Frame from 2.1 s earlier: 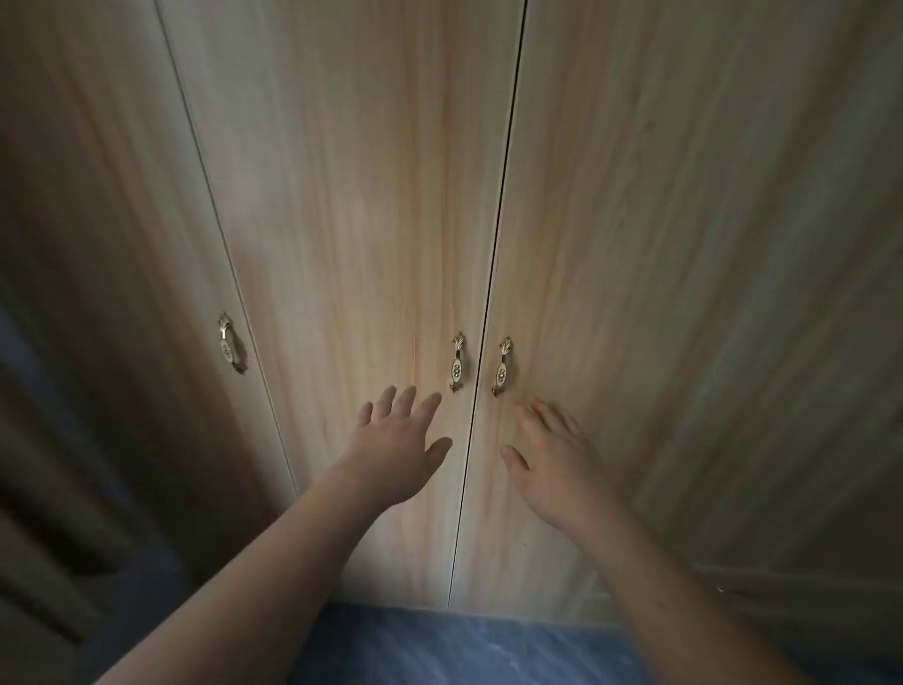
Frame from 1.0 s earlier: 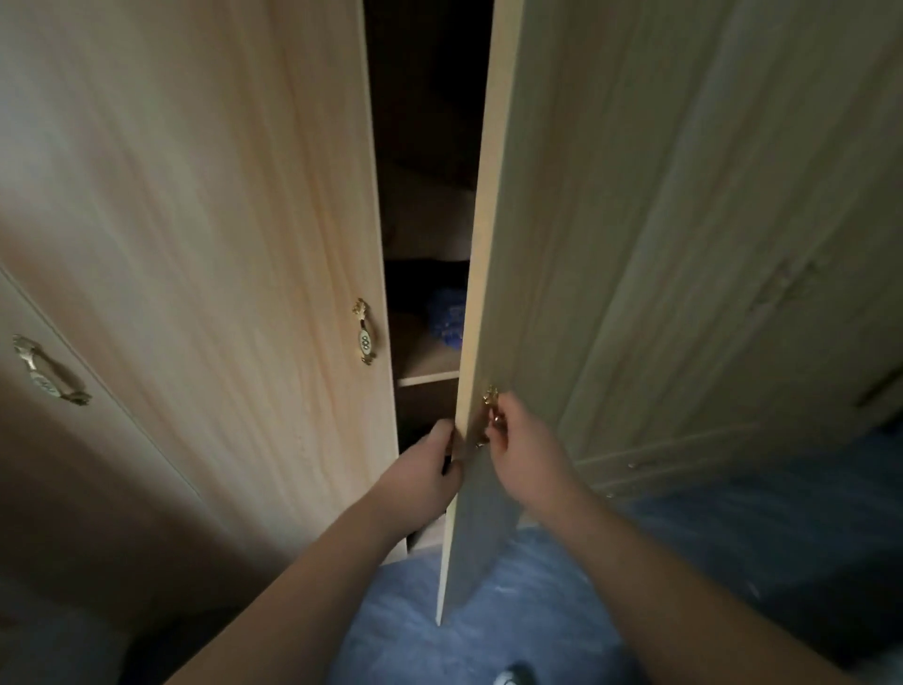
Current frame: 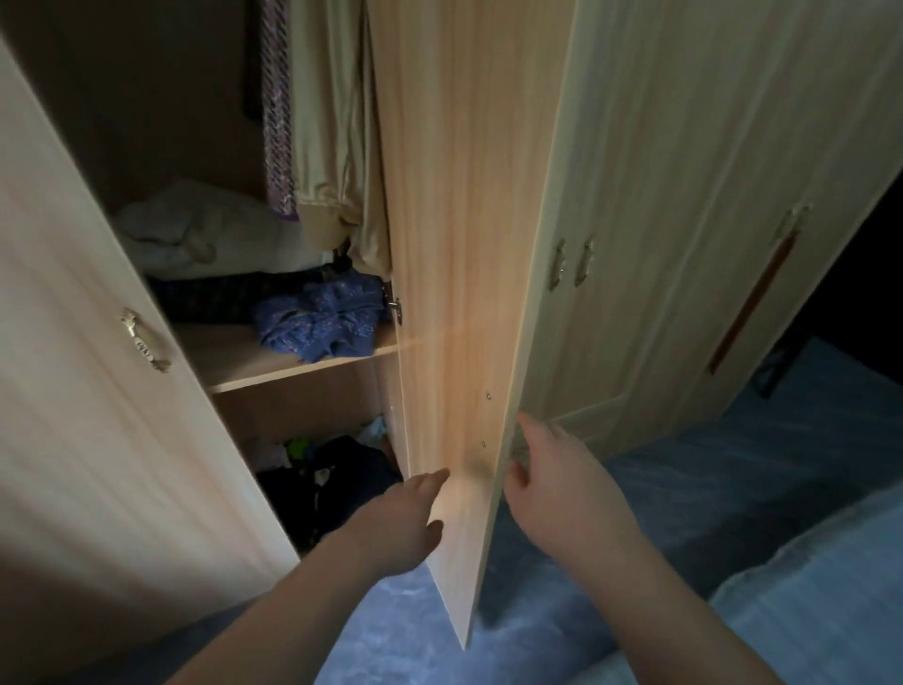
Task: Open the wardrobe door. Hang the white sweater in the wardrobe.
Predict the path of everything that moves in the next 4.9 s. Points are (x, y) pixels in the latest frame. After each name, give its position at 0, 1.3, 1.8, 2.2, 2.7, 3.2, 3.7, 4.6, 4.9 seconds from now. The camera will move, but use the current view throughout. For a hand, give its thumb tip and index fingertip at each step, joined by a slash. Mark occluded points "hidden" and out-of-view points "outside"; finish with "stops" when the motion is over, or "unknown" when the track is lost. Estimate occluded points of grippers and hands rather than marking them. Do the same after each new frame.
light wooden wardrobe door: (85, 410) outside outside outside outside outside hidden hidden hidden
left hand: (442, 519)/(446, 463) (127, 347)/(125, 342) outside outside outside outside unknown
right hand: (509, 463)/(506, 430) (174, 382)/(184, 335) outside outside outside outside unknown

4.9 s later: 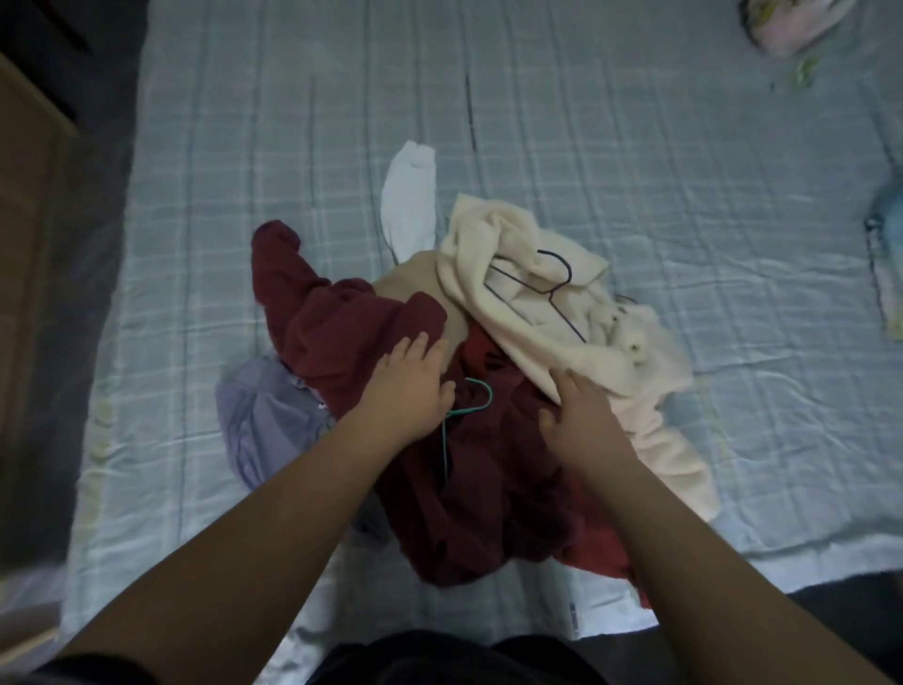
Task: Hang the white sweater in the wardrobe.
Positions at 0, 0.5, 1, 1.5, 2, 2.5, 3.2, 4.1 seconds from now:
white sweater on purple hanger: (571, 325) (569, 326) (564, 323) (569, 322) (680, 363) outside hidden hidden
left hand: (451, 381)/(441, 333) (470, 320)/(493, 264) (470, 313)/(499, 265) (501, 305)/(539, 248) (707, 166)/outside unknown
right hand: (545, 418)/(557, 375) (550, 364)/(585, 327) (577, 369)/(566, 344) (693, 397)/(673, 358) outside unknown

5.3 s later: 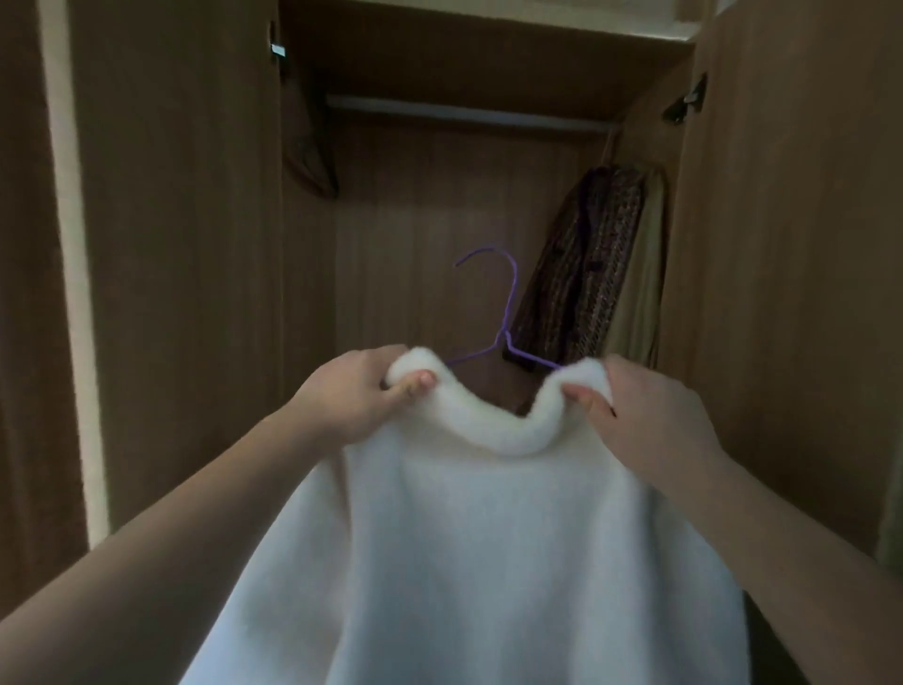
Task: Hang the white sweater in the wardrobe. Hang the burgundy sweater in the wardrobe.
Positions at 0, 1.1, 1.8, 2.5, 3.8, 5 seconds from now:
white sweater on purple hanger: (487, 551) (537, 276) (581, 224) (571, 250) hidden hidden
left hand: (432, 368)/(412, 378) (533, 243)/(542, 210) (567, 191)/(571, 162) (562, 205)/(570, 175) unknown
right hand: (570, 391)/(607, 397) (573, 202)/(591, 207) (593, 152)/(611, 155) (583, 201)/(595, 174) unknown

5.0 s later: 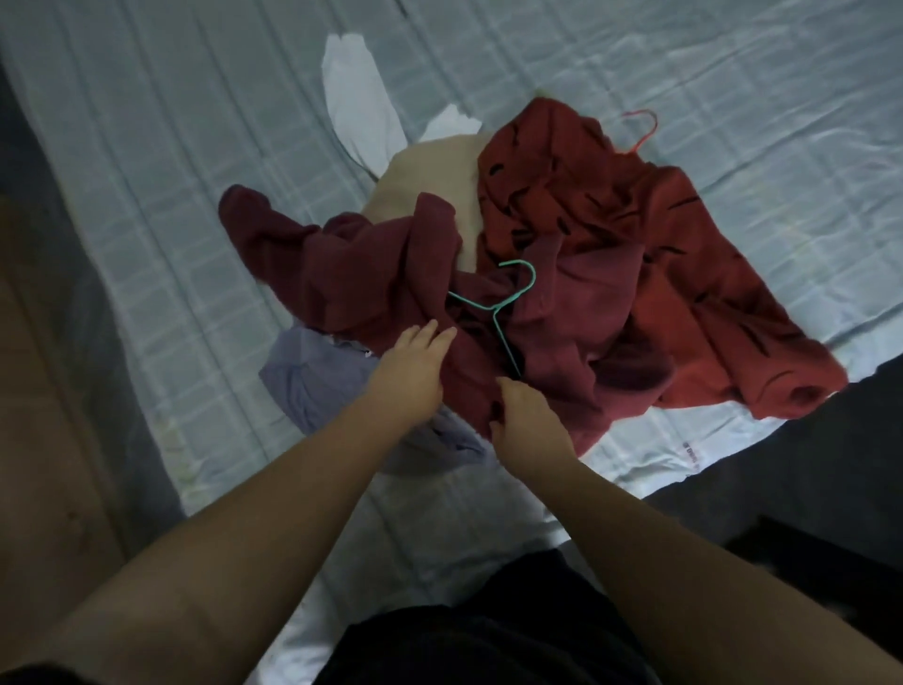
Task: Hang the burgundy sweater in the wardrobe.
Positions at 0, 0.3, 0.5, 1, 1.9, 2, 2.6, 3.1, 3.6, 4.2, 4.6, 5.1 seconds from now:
left hand: (431, 377)/(449, 323) (431, 328)/(457, 283) (441, 322)/(466, 286) (417, 326)/(423, 301) unknown
right hand: (498, 425)/(502, 381) (510, 387)/(526, 356) (512, 382)/(516, 371) (547, 387)/(542, 358) unknown

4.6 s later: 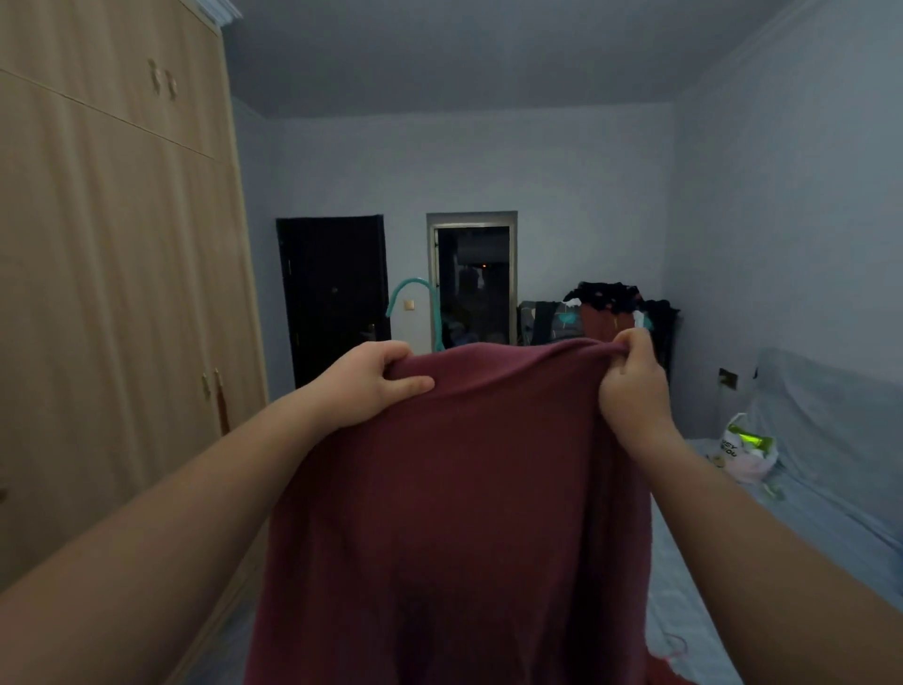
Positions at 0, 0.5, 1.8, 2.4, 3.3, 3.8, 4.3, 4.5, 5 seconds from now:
burgundy sweater on teal hanger: (466, 516) (557, 580) (435, 552) (398, 554) outside hidden hidden hidden outside
left hand: (434, 381)/(419, 381) (483, 623)/(488, 612) (375, 397)/(380, 393) (327, 418)/(314, 397) outside unknown
right hand: (619, 359)/(609, 353) (592, 407)/(579, 396) (537, 372)/(525, 360) (490, 387)/(489, 383) outside unknown

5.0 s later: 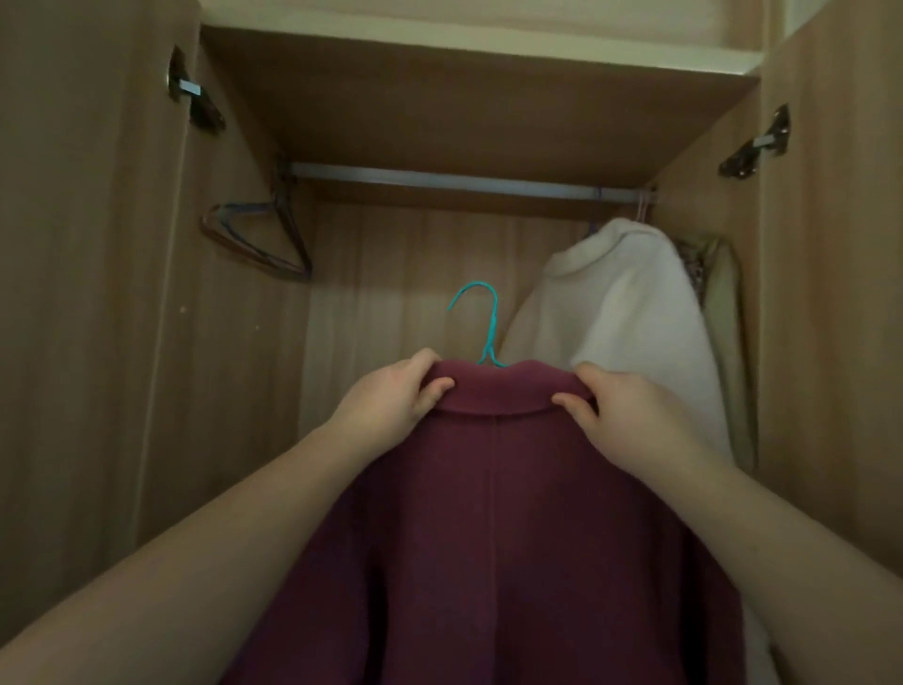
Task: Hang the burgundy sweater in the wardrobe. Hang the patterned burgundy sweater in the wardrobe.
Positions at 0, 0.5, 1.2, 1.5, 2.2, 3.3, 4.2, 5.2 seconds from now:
burgundy sweater on teal hanger: (501, 537) (517, 386) (540, 296) (543, 324) (574, 572) hidden hidden hidden
left hand: (451, 380)/(436, 369) (487, 317)/(496, 277) (539, 261)/(543, 233) (534, 283)/(538, 250) outside unknown
right hand: (554, 398)/(588, 400) (548, 284)/(566, 287) (564, 227)/(580, 219) (565, 247)/(577, 228) unknown

